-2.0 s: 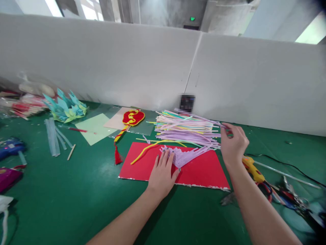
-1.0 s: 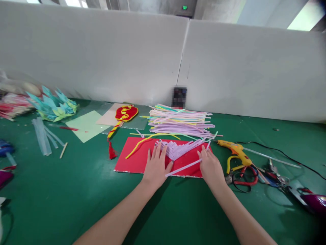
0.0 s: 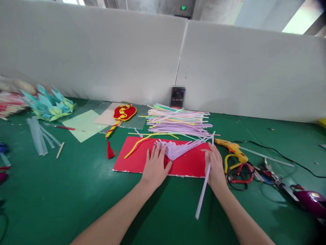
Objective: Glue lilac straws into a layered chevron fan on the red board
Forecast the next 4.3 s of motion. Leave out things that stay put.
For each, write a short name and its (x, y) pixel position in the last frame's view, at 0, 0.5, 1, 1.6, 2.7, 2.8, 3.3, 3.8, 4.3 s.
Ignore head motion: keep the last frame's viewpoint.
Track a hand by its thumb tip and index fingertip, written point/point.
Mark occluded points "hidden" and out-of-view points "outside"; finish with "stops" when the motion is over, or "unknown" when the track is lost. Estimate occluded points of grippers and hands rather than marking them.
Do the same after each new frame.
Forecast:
lilac straw: (207, 174) (211, 177) (221, 182) (181, 160) (176, 163) (176, 165) (179, 164) (178, 160) (179, 160)
left hand: (169, 160)/(165, 145) (169, 161)/(165, 146) (169, 161)/(165, 145) (175, 163)/(174, 149) (175, 161)/(176, 163) (176, 164)/(176, 166) (174, 161)/(171, 176) (169, 161)/(174, 153) (168, 161)/(173, 152)
right hand: (207, 155)/(201, 152) (209, 157)/(205, 150) (219, 162)/(215, 155) (199, 152)/(191, 137) (181, 161)/(177, 163) (181, 164)/(177, 167) (182, 162)/(180, 164) (176, 160)/(174, 161) (182, 157)/(181, 157)

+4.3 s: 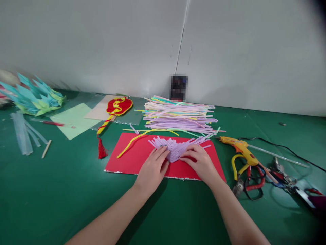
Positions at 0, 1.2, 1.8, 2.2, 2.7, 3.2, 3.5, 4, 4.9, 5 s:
left hand: (166, 161)/(171, 151) (171, 166)/(175, 158) (168, 164)/(174, 155) (149, 142)/(151, 139) (151, 147)/(155, 141) (152, 147)/(156, 140) (150, 147)/(154, 138) (149, 146)/(154, 138) (153, 148)/(159, 142) (153, 148)/(159, 142)
right hand: (182, 157)/(181, 157) (184, 155)/(182, 156) (179, 157)/(176, 153) (169, 156)/(165, 150) (162, 151)/(159, 145) stops

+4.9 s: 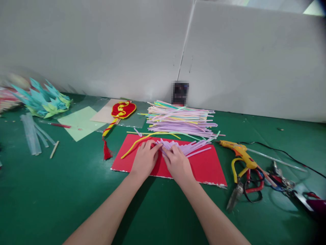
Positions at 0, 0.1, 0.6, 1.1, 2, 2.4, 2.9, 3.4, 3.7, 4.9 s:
yellow hot glue gun: (241, 151) (241, 151) (241, 151) (241, 151) (241, 151) (241, 151) (241, 151) (241, 150) (244, 148) (204, 156)
left hand: (156, 150)/(162, 145) (156, 151)/(162, 145) (156, 150)/(160, 142) (172, 164)/(176, 155) (172, 163)/(176, 158) (173, 162)/(177, 159) (172, 161)/(176, 159) stops
right hand: (165, 154)/(163, 147) (165, 154)/(162, 147) (189, 149)/(185, 147) (194, 156)/(189, 155) (195, 154)/(191, 154) (195, 154)/(191, 153) (234, 148)/(232, 146) (240, 152)/(244, 153) (250, 153)/(251, 154) (203, 169)/(209, 157)

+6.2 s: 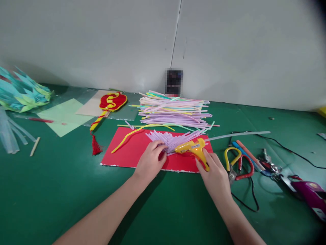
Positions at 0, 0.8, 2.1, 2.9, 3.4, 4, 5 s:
yellow hot glue gun: (197, 148) (197, 147) (204, 146) (210, 145) (213, 144) (216, 143) (236, 137)
right hand: (199, 160)/(201, 148) (200, 160)/(201, 148) (206, 158)/(209, 146) (211, 156)/(214, 146) (213, 156)/(217, 146) (215, 155)/(220, 146) (194, 147)/(189, 145)

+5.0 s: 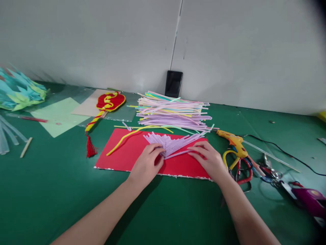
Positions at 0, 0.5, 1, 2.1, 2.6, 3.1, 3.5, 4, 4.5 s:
right hand: (192, 151)/(188, 148) (192, 150)/(186, 150) (193, 148)/(187, 148) (188, 154)/(183, 142) (187, 160)/(182, 147) (187, 165)/(180, 150) stops

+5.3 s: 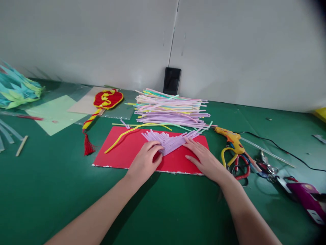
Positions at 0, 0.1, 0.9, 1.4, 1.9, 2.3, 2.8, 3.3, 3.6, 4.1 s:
right hand: (187, 157)/(182, 144) (187, 156)/(182, 144) (182, 165)/(176, 150) (182, 163)/(175, 150) (179, 165)/(172, 152) (176, 168)/(168, 154) (177, 166)/(170, 154) (179, 164)/(172, 153) (182, 161)/(174, 152) (185, 159)/(178, 149)

